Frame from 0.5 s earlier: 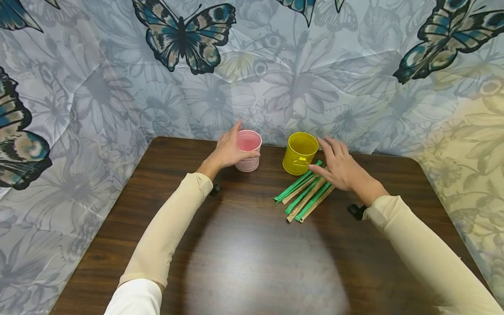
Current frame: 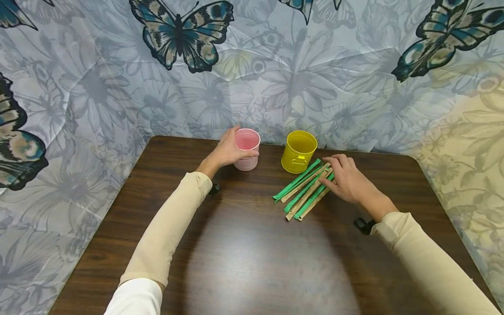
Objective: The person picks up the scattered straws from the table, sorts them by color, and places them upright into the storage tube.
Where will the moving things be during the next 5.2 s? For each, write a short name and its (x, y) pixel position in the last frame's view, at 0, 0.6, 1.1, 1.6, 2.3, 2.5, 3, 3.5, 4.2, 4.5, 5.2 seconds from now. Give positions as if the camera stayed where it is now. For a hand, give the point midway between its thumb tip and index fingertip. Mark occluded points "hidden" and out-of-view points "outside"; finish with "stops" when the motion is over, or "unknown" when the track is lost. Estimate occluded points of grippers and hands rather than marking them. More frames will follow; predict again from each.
brown paper-wrapped straw: (320, 197) (320, 197) (321, 197) (323, 198) (320, 185) (312, 176) (292, 158) (263, 131) (241, 127) (236, 130) (232, 140)
green paper-wrapped straw: (317, 194) (317, 194) (317, 194) (312, 188) (301, 189) stops
right hand: (330, 170) (327, 197) (326, 202) (327, 201) (327, 186) (318, 178) (295, 159) (268, 133) (244, 126) (241, 132) (250, 139)

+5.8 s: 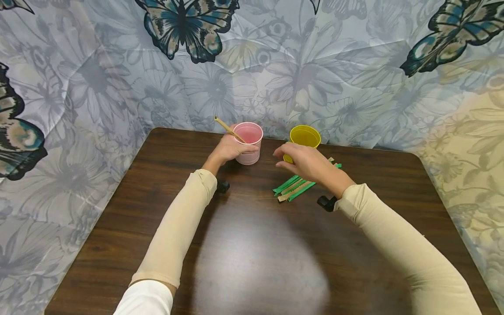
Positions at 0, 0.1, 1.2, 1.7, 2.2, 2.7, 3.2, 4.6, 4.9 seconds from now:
brown paper-wrapped straw: (306, 184) (306, 184) (307, 184) (308, 184) (307, 184) (303, 174) (290, 162) (248, 108) (243, 116)
right hand: (283, 162) (287, 165) (314, 185) (315, 186) (315, 186) (310, 176) (294, 164) (254, 111) (250, 118)

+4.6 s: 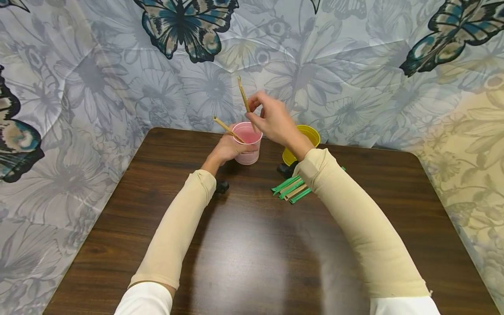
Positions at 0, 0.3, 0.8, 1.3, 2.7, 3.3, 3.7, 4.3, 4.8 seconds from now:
brown paper-wrapped straw: (248, 108) (242, 116) (242, 119) (233, 125) stops
brown paper-wrapped straw: (303, 186) (303, 186) (303, 186) (303, 186) (303, 186) (303, 186) (310, 184) (310, 183) (301, 173)
green paper-wrapped straw: (310, 190) (310, 190) (310, 190) (310, 190) (310, 190) (310, 190) (310, 190) (320, 189) (317, 190)
right hand: (254, 111) (250, 118) (250, 124) (256, 124) (308, 181) (313, 188) (312, 189) (311, 186) (300, 173)

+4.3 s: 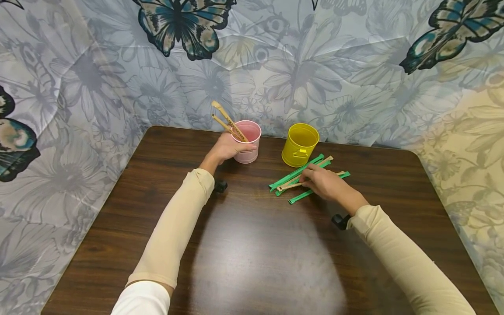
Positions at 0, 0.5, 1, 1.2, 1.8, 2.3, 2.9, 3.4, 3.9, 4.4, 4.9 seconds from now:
brown paper-wrapped straw: (308, 182) (299, 173) (287, 149) (282, 140) (257, 110) (242, 112) (237, 129) (234, 137) stops
right hand: (310, 185) (299, 172) (290, 147) (285, 139) (260, 107) (245, 110) (243, 127) (252, 131) (271, 152) (292, 178) (302, 181)

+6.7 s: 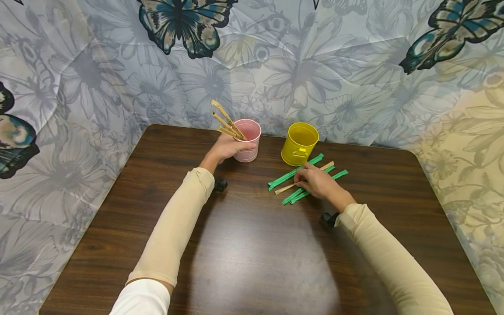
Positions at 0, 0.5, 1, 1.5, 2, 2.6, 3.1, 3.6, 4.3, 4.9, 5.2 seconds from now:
brown paper-wrapped straw: (304, 179) (301, 176) (293, 170) (278, 148) (261, 118) (243, 110) (239, 119) (241, 117) (235, 124) stops
left hand: (258, 137) (259, 137) (258, 137) (258, 136) (259, 136) (261, 136) (261, 137) (261, 135) (260, 135) (246, 143) (244, 158)
right hand: (304, 184) (302, 180) (290, 171) (277, 147) (264, 117) (244, 108) (243, 119) (243, 119) (263, 136) (292, 171) (298, 183)

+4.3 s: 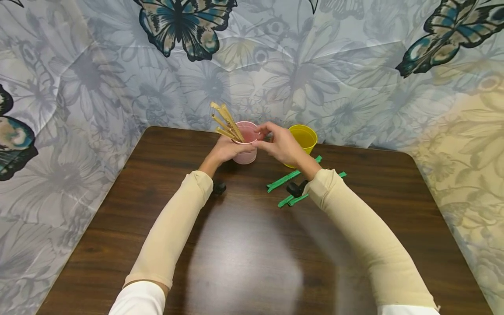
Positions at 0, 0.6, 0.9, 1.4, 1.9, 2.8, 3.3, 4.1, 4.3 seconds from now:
green paper-wrapped straw: (302, 190) (302, 190) (302, 190) (302, 190) (310, 193) (311, 191) stops
left hand: (259, 137) (245, 144) (243, 160) (271, 169) (290, 145) (308, 136) (310, 139) stops
right hand: (262, 138) (290, 173) (297, 185) (310, 193) (312, 191) stops

